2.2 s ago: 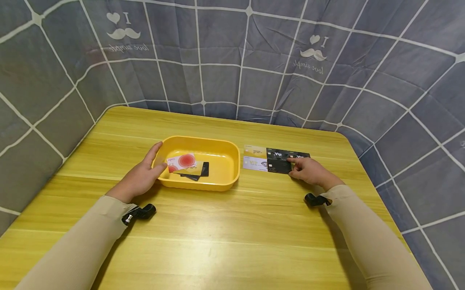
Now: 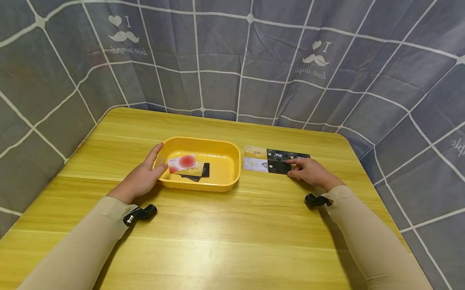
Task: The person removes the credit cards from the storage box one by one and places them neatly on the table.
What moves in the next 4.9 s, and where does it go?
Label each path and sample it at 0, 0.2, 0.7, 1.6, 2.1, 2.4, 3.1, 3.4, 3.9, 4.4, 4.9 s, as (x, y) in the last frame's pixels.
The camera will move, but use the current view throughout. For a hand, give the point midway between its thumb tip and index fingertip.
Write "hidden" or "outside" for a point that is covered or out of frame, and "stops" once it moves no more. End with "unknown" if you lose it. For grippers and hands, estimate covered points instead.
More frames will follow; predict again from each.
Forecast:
right hand: (285, 168) (287, 161) (271, 141) (214, 138) (188, 149) (187, 155) (189, 163) stops

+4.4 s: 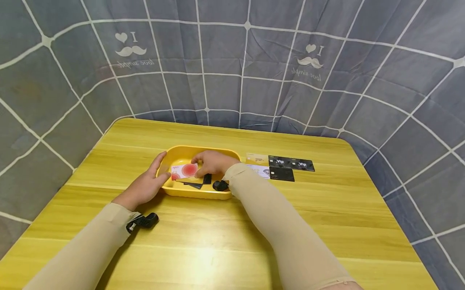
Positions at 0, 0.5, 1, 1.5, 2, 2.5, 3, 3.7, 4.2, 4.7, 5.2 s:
white card with red circle: (185, 171) (186, 172) (186, 171) (186, 170) (184, 166) (191, 160) (213, 148) (273, 145) (303, 159) (311, 173) (310, 173)
right hand: (190, 171) (191, 172) (191, 171) (191, 169) (191, 166) (199, 157) (221, 146) (279, 146) (311, 161) (319, 174) (316, 174)

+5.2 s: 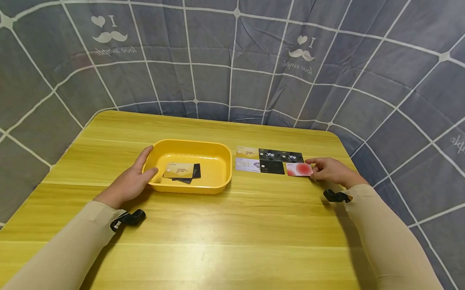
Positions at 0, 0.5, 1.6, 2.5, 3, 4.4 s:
right hand: (306, 170) (304, 172) (301, 174) (300, 173) (299, 172) (296, 158)

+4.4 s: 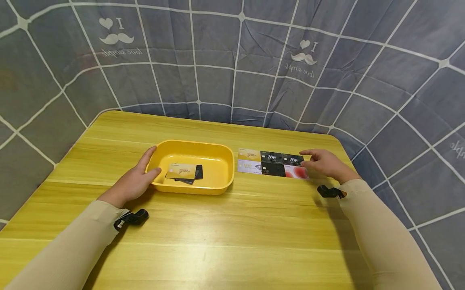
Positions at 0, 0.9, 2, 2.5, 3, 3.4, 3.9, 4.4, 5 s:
right hand: (298, 160) (261, 136) (193, 144) (180, 153) (180, 164) (178, 171) (183, 175) (184, 175) (188, 173)

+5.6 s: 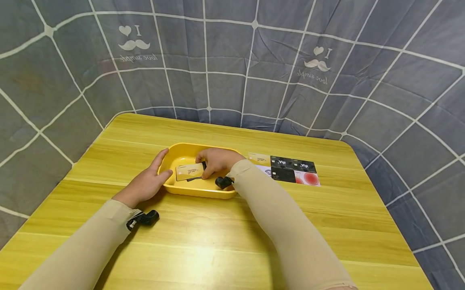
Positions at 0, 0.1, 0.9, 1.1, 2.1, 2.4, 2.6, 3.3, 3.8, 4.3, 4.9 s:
gold card: (190, 172) (190, 172) (189, 170) (189, 170) (190, 168) (193, 162) (201, 153) (257, 147) (271, 165) (265, 181) (262, 182)
right hand: (197, 172) (197, 171) (196, 167) (196, 166) (196, 163) (201, 158) (209, 151) (264, 147) (278, 165) (271, 181) (268, 184)

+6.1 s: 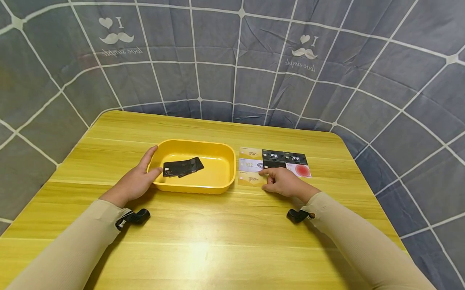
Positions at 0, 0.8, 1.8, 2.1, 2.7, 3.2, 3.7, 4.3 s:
right hand: (258, 182) (259, 181) (260, 179) (262, 163) (236, 137) (204, 140) (182, 150) (182, 161)

